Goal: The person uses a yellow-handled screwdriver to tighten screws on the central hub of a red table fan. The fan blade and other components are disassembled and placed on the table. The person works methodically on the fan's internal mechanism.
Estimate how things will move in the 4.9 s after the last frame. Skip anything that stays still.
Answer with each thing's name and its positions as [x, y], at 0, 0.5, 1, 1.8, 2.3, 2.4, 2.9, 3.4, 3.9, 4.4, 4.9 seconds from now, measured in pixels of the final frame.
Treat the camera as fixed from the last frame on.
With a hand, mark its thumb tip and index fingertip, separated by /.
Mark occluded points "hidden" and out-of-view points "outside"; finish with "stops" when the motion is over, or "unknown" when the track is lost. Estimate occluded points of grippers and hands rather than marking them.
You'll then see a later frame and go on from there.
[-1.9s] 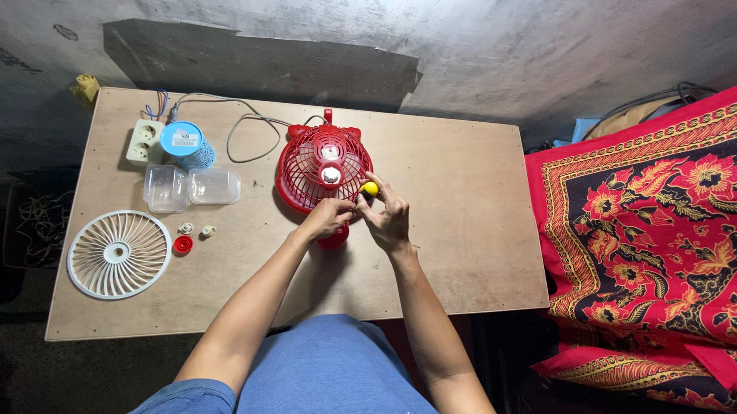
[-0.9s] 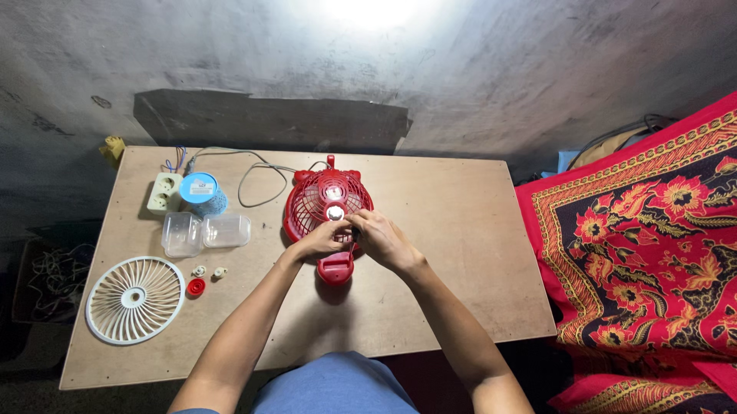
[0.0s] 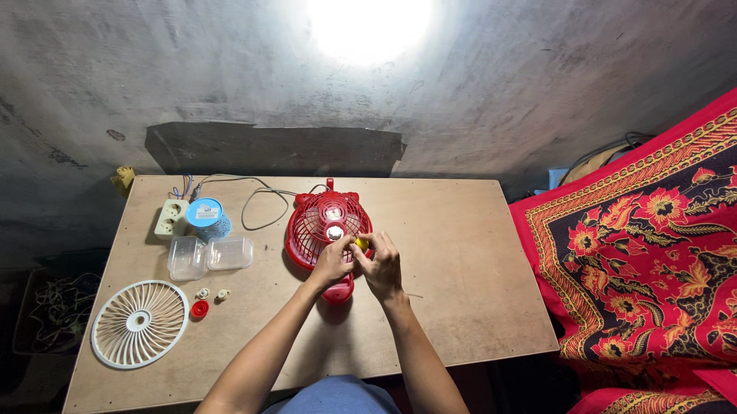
right hand: [356, 247]/[363, 238] [355, 261]/[349, 237] [352, 242]/[364, 239] [353, 243]/[364, 231] [355, 252]/[351, 237] [355, 254]/[350, 235] [349, 239]/[366, 238] [355, 251]/[351, 235] [345, 239]/[361, 228] [353, 248]/[346, 230] [347, 238]/[361, 229]

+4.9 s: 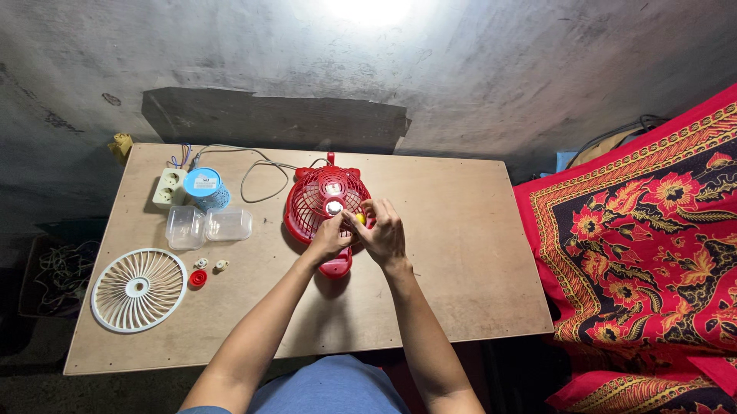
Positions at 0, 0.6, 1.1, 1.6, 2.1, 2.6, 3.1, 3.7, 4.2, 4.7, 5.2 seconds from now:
right hand: [347, 214]/[363, 206] [356, 228]/[346, 205] [352, 210]/[370, 208] [355, 225]/[345, 202] [350, 212]/[367, 212] [354, 225]/[348, 210] [350, 216]/[366, 212] [362, 226]/[348, 211] [353, 215]/[365, 215] [354, 228]/[348, 209] [354, 213]/[368, 212]

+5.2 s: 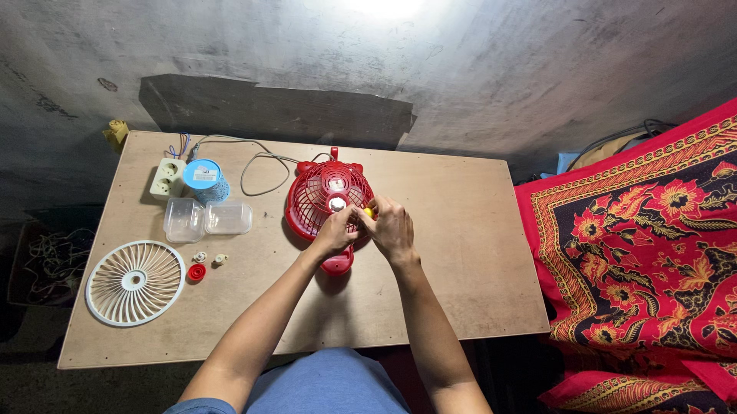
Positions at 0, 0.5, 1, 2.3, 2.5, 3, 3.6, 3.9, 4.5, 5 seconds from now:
right hand: [357, 209]/[370, 209] [361, 222]/[348, 199] [355, 210]/[367, 204] [358, 222]/[353, 202] [356, 222]/[356, 196] [358, 211]/[365, 204] [358, 213]/[364, 194] [353, 213]/[367, 208] [357, 216]/[364, 195] [358, 216]/[358, 202]

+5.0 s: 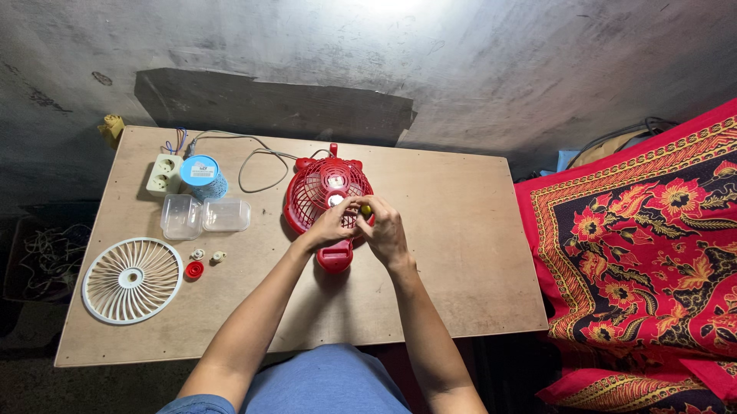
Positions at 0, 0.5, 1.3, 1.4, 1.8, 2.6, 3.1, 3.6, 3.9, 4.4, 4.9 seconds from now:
left hand: [362, 232]/[360, 204] [358, 231]/[359, 216] [358, 230]/[366, 220] [359, 232]/[365, 219] [362, 227]/[359, 211] [361, 228]/[358, 207] [359, 228]/[362, 220] [359, 225]/[356, 209] [354, 228]/[365, 210] [360, 225]/[355, 210] [357, 228]/[362, 222]

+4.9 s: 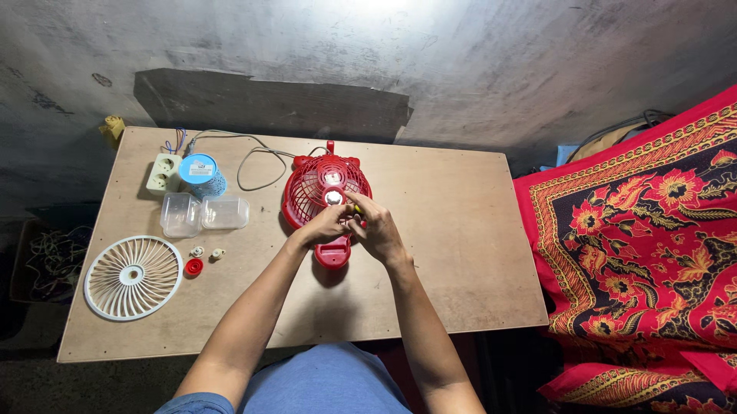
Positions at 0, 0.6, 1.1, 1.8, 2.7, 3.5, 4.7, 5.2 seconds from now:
yellow-handled screwdriver: [356, 212] [359, 209] [360, 212] [360, 213] [361, 211] [356, 210] [383, 180] [385, 180]
left hand: [355, 227]/[360, 221] [358, 231]/[356, 204] [356, 226]/[355, 213] [354, 228]/[359, 215] [356, 228]/[362, 213] [353, 228]/[359, 222] [365, 213]/[367, 204] [362, 206]/[364, 185]
right hand: [352, 221]/[348, 193] [353, 210]/[359, 201] [348, 208]/[362, 196] [353, 219]/[351, 197] [356, 215]/[353, 190] [350, 221]/[349, 188] [373, 188]/[400, 164] [375, 185]/[389, 169]

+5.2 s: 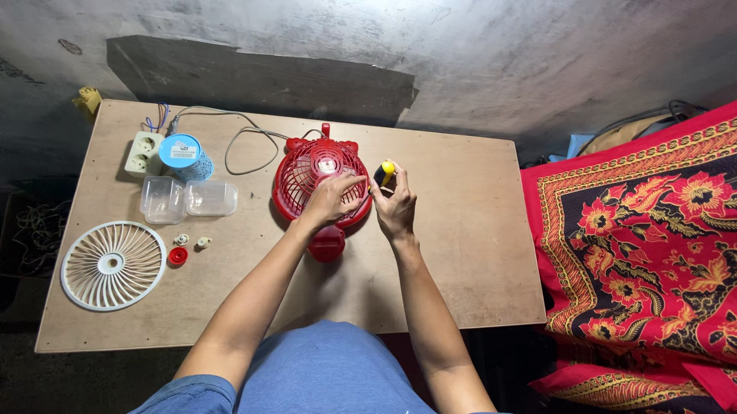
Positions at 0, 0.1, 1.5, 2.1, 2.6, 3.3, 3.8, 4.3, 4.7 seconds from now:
yellow-handled screwdriver: [383, 175] [383, 173] [365, 178] hidden hidden [365, 183] stops
left hand: [359, 200]/[362, 176] [357, 199]/[362, 175] [353, 211]/[354, 201] [353, 205]/[356, 199] [355, 204]/[358, 183] [359, 197]/[354, 184] [357, 202]/[365, 197] [359, 200]/[357, 180] [357, 202]/[364, 193]
right hand: [372, 180]/[388, 163] [372, 179]/[387, 161] [350, 183]/[368, 180] [361, 186]/[353, 177] [355, 176]/[355, 174] [354, 180]/[368, 177] [359, 194]/[355, 161] [355, 182]/[361, 173] [358, 190]/[358, 162]

